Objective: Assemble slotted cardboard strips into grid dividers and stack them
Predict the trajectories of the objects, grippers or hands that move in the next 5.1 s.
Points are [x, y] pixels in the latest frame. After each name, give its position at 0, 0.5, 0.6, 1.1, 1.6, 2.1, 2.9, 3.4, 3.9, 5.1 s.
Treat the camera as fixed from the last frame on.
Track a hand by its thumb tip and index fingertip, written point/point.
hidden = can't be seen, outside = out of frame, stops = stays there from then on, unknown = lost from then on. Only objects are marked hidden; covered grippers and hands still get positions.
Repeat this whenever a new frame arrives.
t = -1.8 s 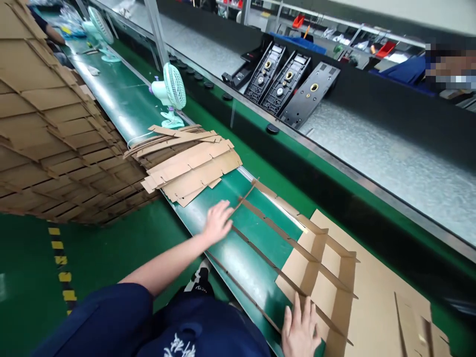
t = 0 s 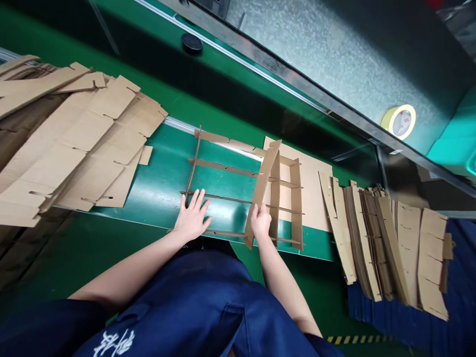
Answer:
cardboard grid divider: [245, 190] [245, 193] [246, 194] [245, 193] [247, 192] [246, 192] [246, 192] [247, 193] [247, 195] [252, 205]
short slotted cardboard strip: [262, 191] [258, 192] [258, 192] [256, 191] [255, 192] [253, 195] [251, 195] [252, 197] [251, 198] [247, 188]
right hand: [257, 205]/[255, 210] [256, 199]/[259, 198] [258, 190]/[263, 184] [257, 181]/[261, 176] [258, 170]/[267, 163] [258, 154]/[261, 148] [251, 155]/[258, 146] [254, 150]/[264, 138] [252, 145]/[259, 139] [249, 180]/[257, 161]

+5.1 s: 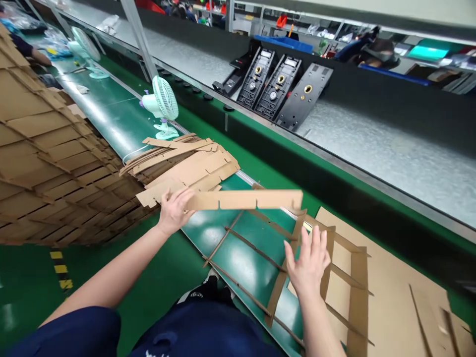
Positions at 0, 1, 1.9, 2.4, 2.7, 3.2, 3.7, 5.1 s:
cardboard grid divider: [286, 273] [277, 253] [279, 251] [280, 250] [281, 249] [283, 248] [283, 248] [282, 260]
short slotted cardboard strip: [238, 200] [271, 235] [263, 234] [262, 238] [262, 239] [263, 242] [264, 245] [260, 241]
left hand: [194, 207]/[194, 193] [238, 256]/[243, 235] unknown
right hand: [289, 243]/[301, 228] [260, 256]/[258, 267] [254, 255]/[256, 261] [273, 218]/[274, 220] [275, 221]/[276, 222] [278, 202]/[279, 209] [279, 205]/[281, 212] [350, 335]/[358, 322]

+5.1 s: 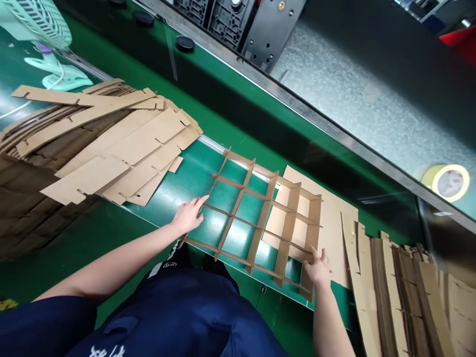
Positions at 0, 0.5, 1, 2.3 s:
cardboard grid divider: [257, 220] [260, 224] [180, 238] [106, 242]
short slotted cardboard strip: [262, 222] [276, 243] hidden [51, 257]
short slotted cardboard strip: [235, 208] [230, 208] [92, 296] [80, 265]
left hand: [202, 212]/[208, 196] [194, 210]/[202, 203] outside/[15, 345] [62, 295]/[61, 289]
right hand: [306, 256]/[311, 246] [310, 249]/[309, 248] [244, 228]/[241, 220] [136, 213]/[140, 210]

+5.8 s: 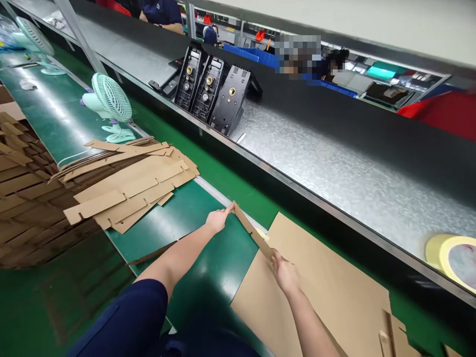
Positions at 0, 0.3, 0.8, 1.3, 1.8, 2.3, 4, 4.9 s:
short slotted cardboard strip: [178, 241] [184, 238] [219, 216] [213, 230] [200, 233] [192, 242] [191, 243] [194, 238]
long slotted cardboard strip: [275, 260] [289, 269] [283, 243] [289, 257] stops
long slotted cardboard strip: hidden hidden hidden outside [262, 277] [265, 276] [274, 287] [274, 287]
long slotted cardboard strip: hidden hidden hidden hidden hidden hidden outside [241, 312]
left hand: [221, 222]/[232, 204] [224, 219]/[237, 201] [225, 219]/[234, 202] [229, 219]/[230, 202] [211, 227]/[211, 217] [207, 230]/[214, 217] [192, 249]/[185, 238] [176, 252]/[188, 232]
right hand: [275, 257]/[271, 249] [278, 251]/[272, 242] [329, 305]/[339, 296] outside [259, 277]/[252, 268] [253, 266]/[249, 261] outside [235, 296]/[235, 296]

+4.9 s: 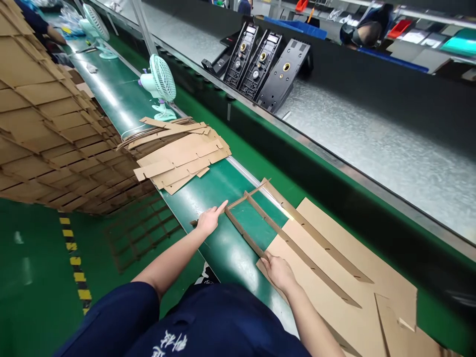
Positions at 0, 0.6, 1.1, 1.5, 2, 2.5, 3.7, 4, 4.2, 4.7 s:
short slotted cardboard strip: [229, 206] [232, 204] [213, 206] [223, 209] [232, 205] [231, 204] [234, 207] [226, 201] [208, 201] [214, 231]
long slotted cardboard strip: [316, 235] [316, 235] [316, 235] [316, 235] [316, 235] [316, 235] [288, 245] [285, 251] [255, 281] [292, 224]
long slotted cardboard strip: [299, 252] [299, 252] [299, 252] [299, 252] [299, 252] [299, 252] [277, 252] [275, 260] [265, 283] [289, 245]
long slotted cardboard strip: [271, 266] [281, 272] [281, 272] [281, 272] [281, 272] [281, 272] [263, 257] [259, 259] [267, 265] [280, 274]
long slotted cardboard strip: hidden hidden hidden [365, 349] [247, 274] [244, 276] [248, 263] [243, 255] [268, 245] [271, 304]
left hand: [214, 215]/[224, 201] [213, 220]/[219, 204] [191, 225]/[191, 220] [199, 227]/[199, 220] [192, 225]/[190, 212] [192, 224]/[196, 213] [239, 274]/[242, 263] [215, 289]/[210, 276] [190, 298]/[171, 293] [224, 264]/[218, 250]

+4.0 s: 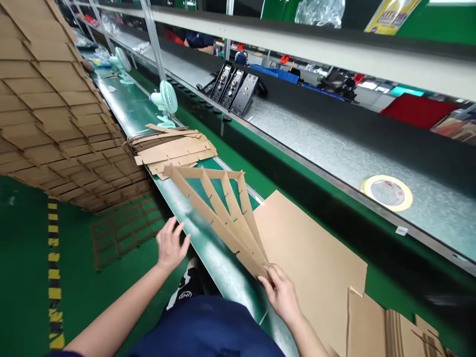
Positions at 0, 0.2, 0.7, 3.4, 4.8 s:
short slotted cardboard strip: [205, 174] [189, 163] [195, 205] [199, 204] [199, 204]
long slotted cardboard strip: [251, 220] [224, 239] [260, 203] stops
long slotted cardboard strip: [239, 220] [228, 230] [254, 216] stops
long slotted cardboard strip: [228, 220] [231, 218] [243, 235] stops
long slotted cardboard strip: [217, 224] [236, 211] [236, 261] hidden [206, 258]
short slotted cardboard strip: hidden hidden hidden [169, 146] [329, 292]
left hand: [188, 235]/[185, 222] [167, 231]/[153, 217] [199, 226]/[196, 217] [158, 158]/[154, 149] [265, 315]/[275, 321]
right hand: [264, 275]/[260, 267] [273, 275]/[262, 266] [324, 249]/[319, 248] unknown

